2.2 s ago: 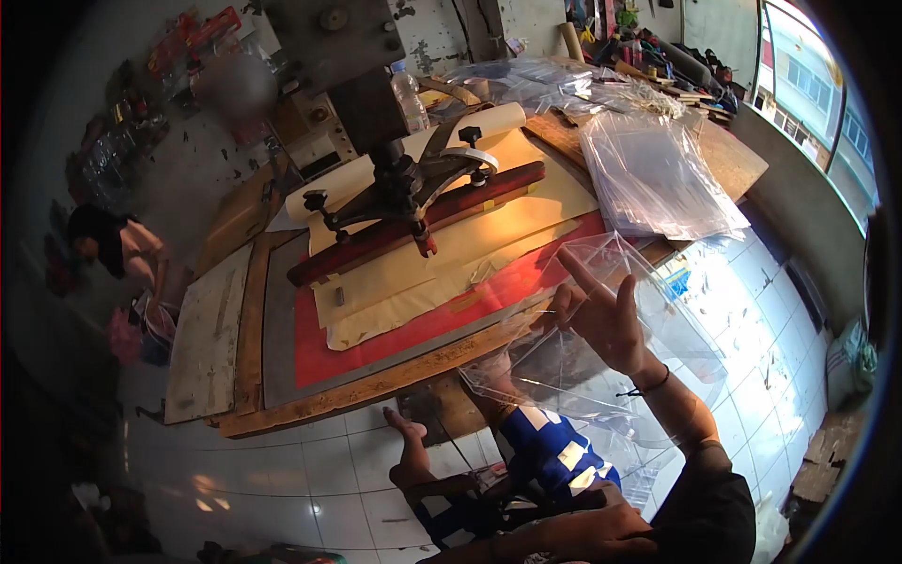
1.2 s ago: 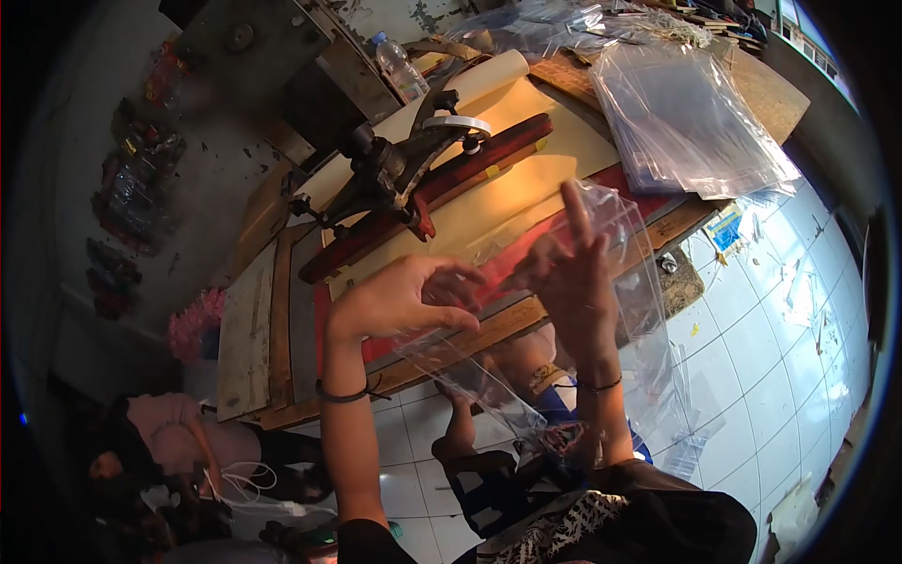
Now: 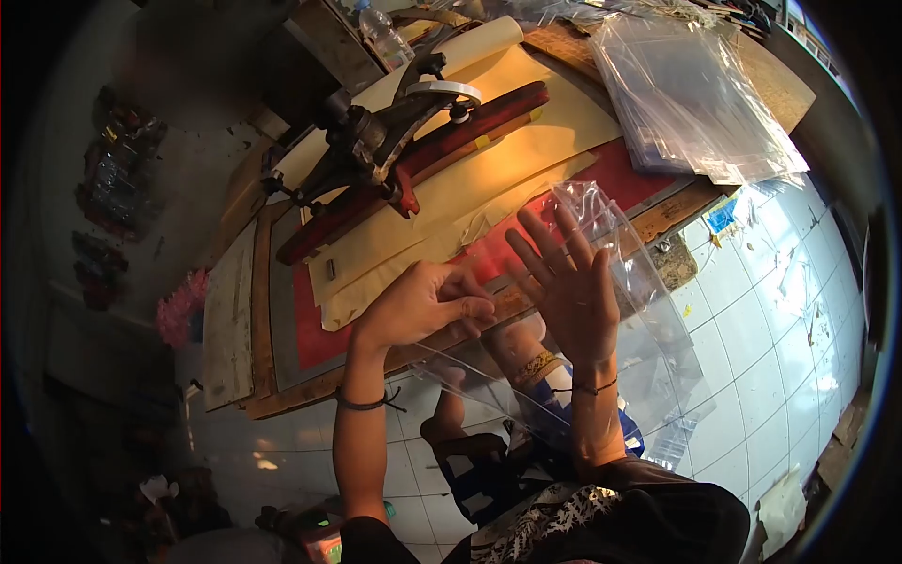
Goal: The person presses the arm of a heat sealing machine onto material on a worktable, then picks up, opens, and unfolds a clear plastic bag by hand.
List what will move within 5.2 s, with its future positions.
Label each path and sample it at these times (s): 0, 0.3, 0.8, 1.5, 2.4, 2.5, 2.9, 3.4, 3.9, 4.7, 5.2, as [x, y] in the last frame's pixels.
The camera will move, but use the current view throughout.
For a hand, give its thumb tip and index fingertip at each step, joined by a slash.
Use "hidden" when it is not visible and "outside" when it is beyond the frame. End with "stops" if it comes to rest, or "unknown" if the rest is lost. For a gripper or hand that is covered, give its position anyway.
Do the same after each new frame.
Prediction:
clear plastic bag: [564, 317] [562, 327] [524, 354] [515, 368] [536, 346] [541, 341] [534, 324] [524, 304] [515, 300] [513, 344] [507, 405]
left hand: [487, 311]/[488, 302] [494, 307]/[492, 266] [509, 332]/[514, 251] [481, 325]/[466, 312] [457, 276]/[453, 290] [445, 274]/[448, 290] [396, 265]/[416, 287] [375, 267]/[403, 288] [383, 266]/[404, 292] [451, 348]/[457, 225] [428, 391]/[410, 373]
right hand: [615, 246]/[543, 209] [574, 270]/[498, 231] [475, 337]/[446, 319] [461, 345]/[440, 344] [491, 306]/[447, 314] [491, 301]/[445, 313] [506, 283]/[438, 302] [499, 276]/[434, 301] [498, 275]/[435, 302] [487, 278]/[439, 270] [447, 398]/[421, 366]

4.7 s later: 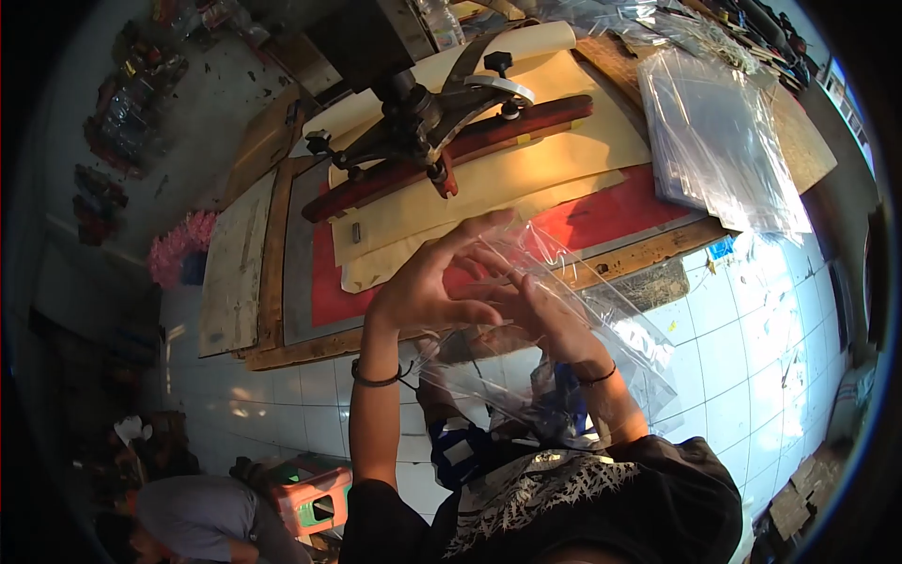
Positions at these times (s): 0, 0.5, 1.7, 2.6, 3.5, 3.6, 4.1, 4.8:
clear plastic bag: [543, 331] [533, 382] [501, 396] [426, 411] [404, 412] [405, 411] [439, 386] [480, 362]
clear plastic bag: hidden hidden hidden hidden hidden hidden [258, 494] [216, 299]
left hand: [499, 328]/[509, 221] [479, 363]/[458, 346] [463, 383]/[455, 353] [446, 347]/[435, 316] [376, 357]/[380, 344] [370, 358]/[380, 349] [247, 499]/[219, 526] [214, 306]/[209, 292]
right hand: [531, 272]/[481, 255] [480, 370]/[454, 339] [485, 367]/[454, 346] [455, 354]/[462, 309] [417, 336]/[430, 329] [415, 328]/[435, 327] [492, 249]/[496, 271] [597, 237]/[576, 258]

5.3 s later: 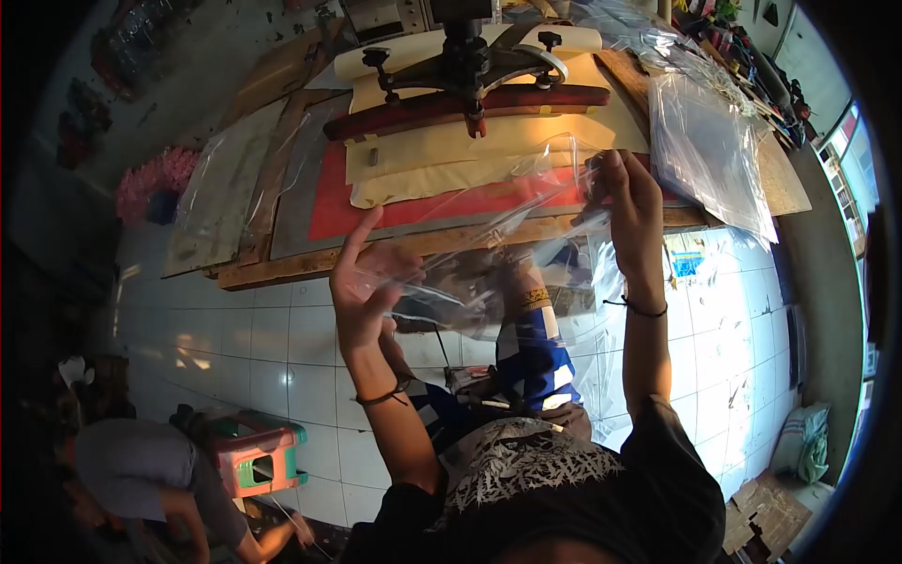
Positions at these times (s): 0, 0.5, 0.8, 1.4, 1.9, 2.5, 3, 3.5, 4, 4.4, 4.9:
clear plastic bag: [500, 254] [465, 251] [465, 254] [482, 239] [482, 222] [477, 236] [486, 303] [484, 312] [485, 322] [476, 308] [513, 300]
left hand: [388, 267]/[390, 216] [389, 188]/[388, 195] [384, 184]/[386, 205] [383, 196]/[381, 207] [360, 188]/[366, 214] [395, 206]/[380, 182] [474, 233]/[482, 234] [499, 255]/[493, 248] [474, 248]/[464, 273] [351, 220]/[363, 243] [419, 220]/[427, 245]
right hand: [613, 155]/[588, 166] [529, 169]/[538, 167] [532, 167]/[539, 176] [555, 162]/[554, 177] [547, 176]/[548, 178] [552, 211]/[556, 188] [517, 256]/[522, 221] [507, 253]/[517, 254] [503, 258]/[512, 257] [578, 288]/[593, 279] [626, 221]/[630, 219]

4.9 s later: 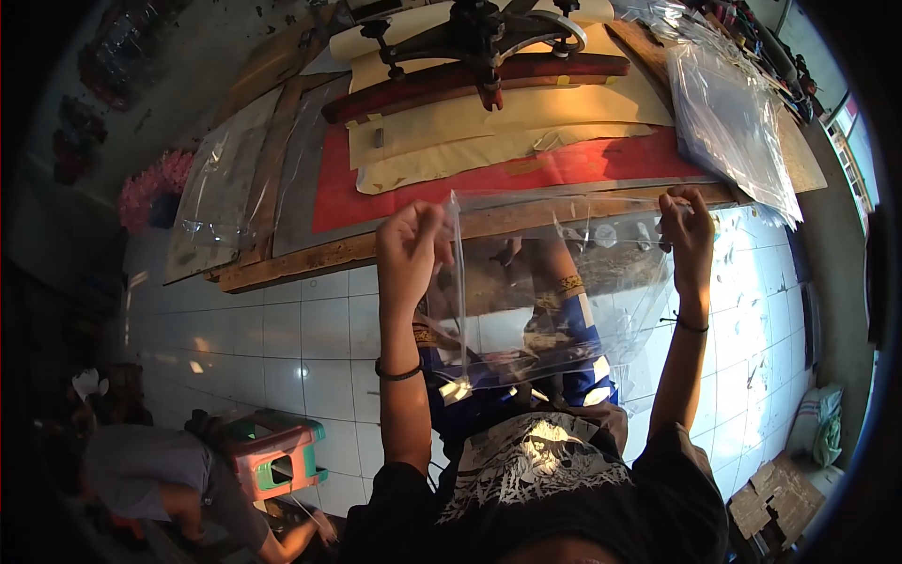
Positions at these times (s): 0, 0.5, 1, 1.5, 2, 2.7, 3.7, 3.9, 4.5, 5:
clear plastic bag: [547, 289] [552, 294] [563, 296] [555, 310] [549, 319] [544, 322] [605, 355] [600, 356] [594, 355] [606, 368]
left hand: [438, 203]/[448, 231] [445, 226]/[467, 235] [474, 260]/[479, 252] [512, 288]/[503, 258] [516, 287]/[507, 258] [513, 283]/[498, 256] [576, 365]/[584, 296] [578, 375]/[590, 306] [580, 361]/[588, 293] [582, 346]/[591, 313]
right hand: [663, 198]/[665, 196] [654, 271]/[652, 267] [665, 278]/[664, 276] [655, 296]/[653, 299] [614, 308]/[621, 300] [603, 325]/[615, 319] [551, 366]/[534, 321] [544, 368]/[527, 321] [544, 370]/[528, 323] [563, 367]/[545, 327]

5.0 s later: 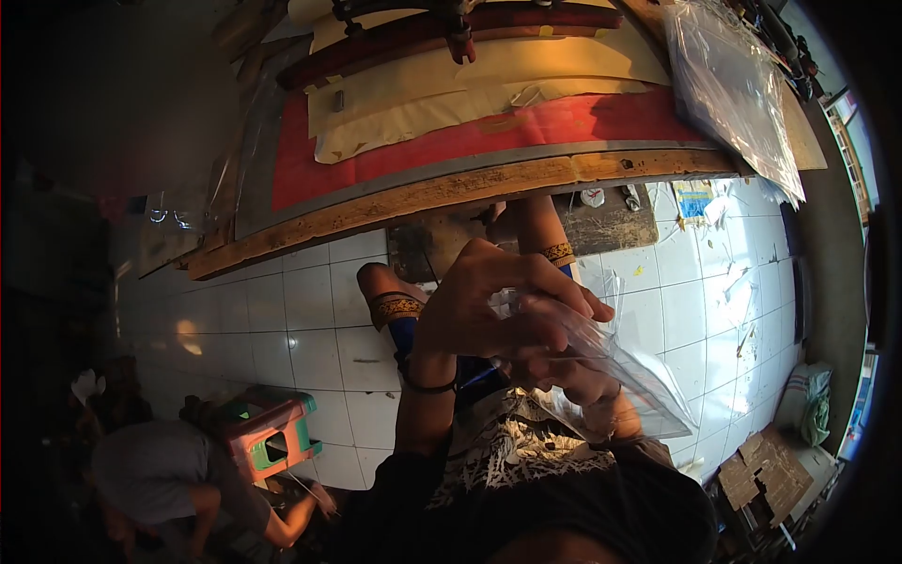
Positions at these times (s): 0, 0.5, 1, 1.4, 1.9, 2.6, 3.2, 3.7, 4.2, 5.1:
clear plastic bag: [592, 364] [585, 358] [566, 352] [551, 345] [545, 341] [551, 347] [548, 352] [536, 345] [512, 321] [531, 299]
left hand: [562, 352]/[575, 307] [561, 336]/[561, 297] [534, 321]/[519, 292] [518, 291]/[506, 271] [526, 320]/[509, 286] [535, 301]/[509, 282] [529, 289]/[503, 283] [519, 271]/[490, 267] [431, 336]/[422, 238] [456, 343]/[453, 319]
right hand: [544, 356]/[525, 307] [505, 370]/[496, 295] [494, 381]/[496, 275] [489, 368]/[478, 283] [484, 376]/[477, 278] [486, 366]/[470, 336] [466, 366]/[455, 357] [446, 351]/[422, 346] [518, 305]/[488, 284] [540, 228]/[538, 181]

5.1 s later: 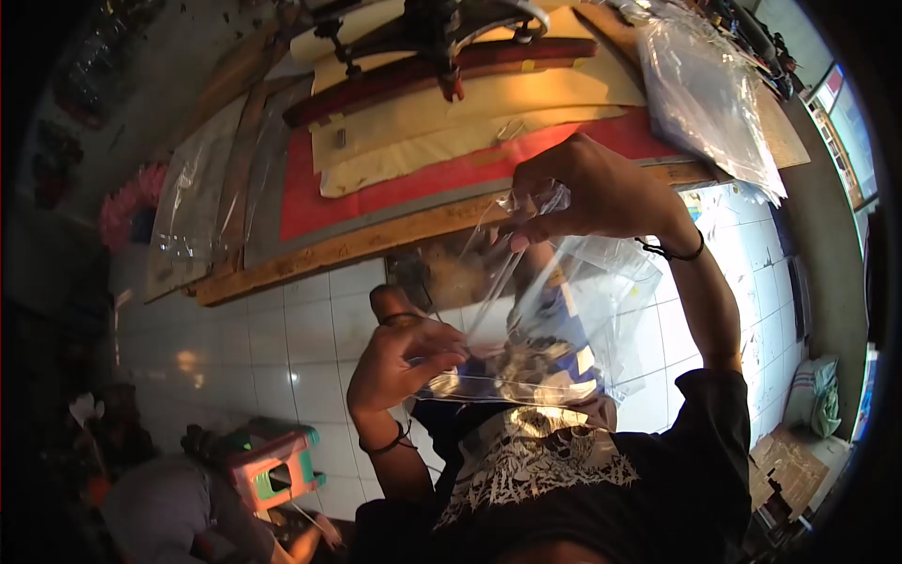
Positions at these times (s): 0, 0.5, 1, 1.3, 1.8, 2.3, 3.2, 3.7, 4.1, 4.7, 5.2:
clear plastic bag: [521, 310] [510, 238] [601, 224] [614, 204] [758, 69] [707, 103] [704, 95] stops
left hand: [456, 357]/[453, 335] [334, 222]/[365, 234] [401, 163]/[436, 185] [466, 101]/[489, 131] [706, 17]/[677, 0] [684, 102]/[669, 72] [569, 154]/[555, 100] [221, 207]/[210, 210] [215, 209]/[210, 209] stops
right hand: [525, 245]/[521, 204] [635, 138]/[614, 157] [734, 181]/[705, 170] [658, 288]/[660, 268] [817, 140]/[813, 127] [754, 155]/[765, 150] [660, 129]/[657, 103] [530, 152]/[531, 139] [528, 153]/[529, 139] [529, 159]/[530, 145] [533, 153]/[537, 146]

